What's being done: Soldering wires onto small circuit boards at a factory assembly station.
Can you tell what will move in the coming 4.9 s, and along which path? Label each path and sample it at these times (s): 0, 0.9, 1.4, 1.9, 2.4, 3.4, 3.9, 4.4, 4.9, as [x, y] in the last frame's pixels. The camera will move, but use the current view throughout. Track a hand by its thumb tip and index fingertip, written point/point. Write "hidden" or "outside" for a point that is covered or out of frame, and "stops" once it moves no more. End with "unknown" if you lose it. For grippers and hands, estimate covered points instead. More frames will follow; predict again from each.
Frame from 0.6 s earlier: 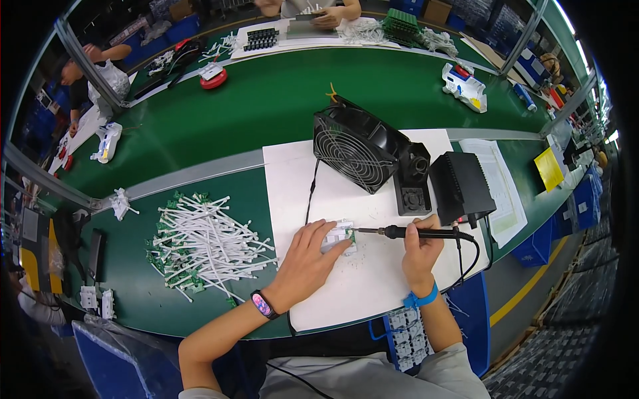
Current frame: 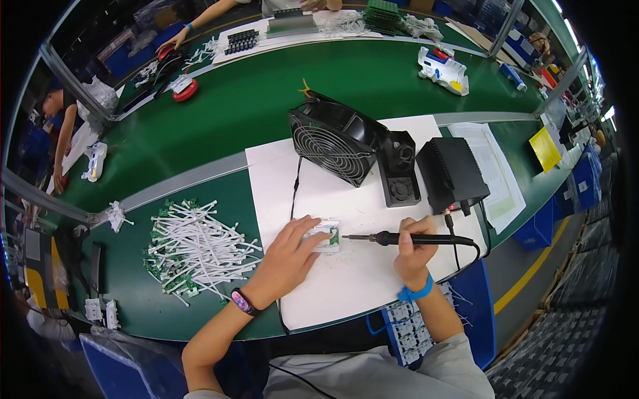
black soldering iron: [398, 238] [392, 245] [389, 244] [390, 236] [404, 222] [414, 202] [398, 218] [386, 225] [381, 225]
white plastic housing with green circuit board: [323, 236] [322, 237] [322, 237] [324, 236] [330, 230] [339, 215] [335, 222] [335, 227] [335, 228]
left hand: [314, 255]/[324, 237] [312, 255]/[317, 233] [313, 256]/[317, 235] [313, 256]/[321, 238] [327, 253]/[331, 230] [341, 245]/[337, 216] [340, 252]/[333, 230] [336, 259]/[335, 233] [336, 259]/[335, 233]
right hand: [399, 229]/[407, 233] [388, 237]/[398, 240] [387, 236]/[397, 240] [389, 229]/[399, 233] [410, 216]/[411, 221] [419, 201]/[414, 196] [401, 218]/[406, 217] [387, 222]/[394, 225] [382, 221]/[390, 225]

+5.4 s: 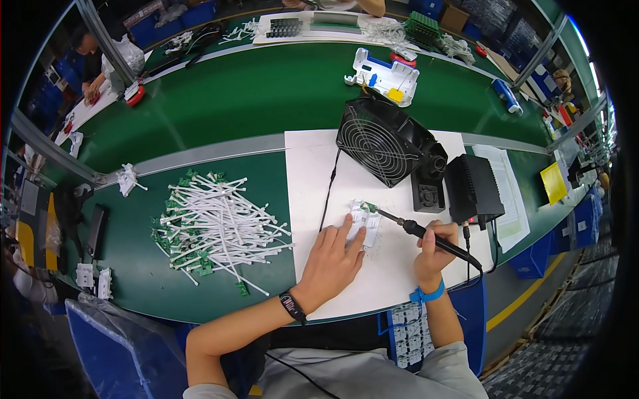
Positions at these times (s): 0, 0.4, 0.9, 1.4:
black soldering iron: [422, 232] [422, 229] [423, 229] [432, 220]
right hand: [423, 228]/[429, 232] [426, 224]/[431, 230] [427, 221]/[431, 229] [439, 214]/[438, 224]

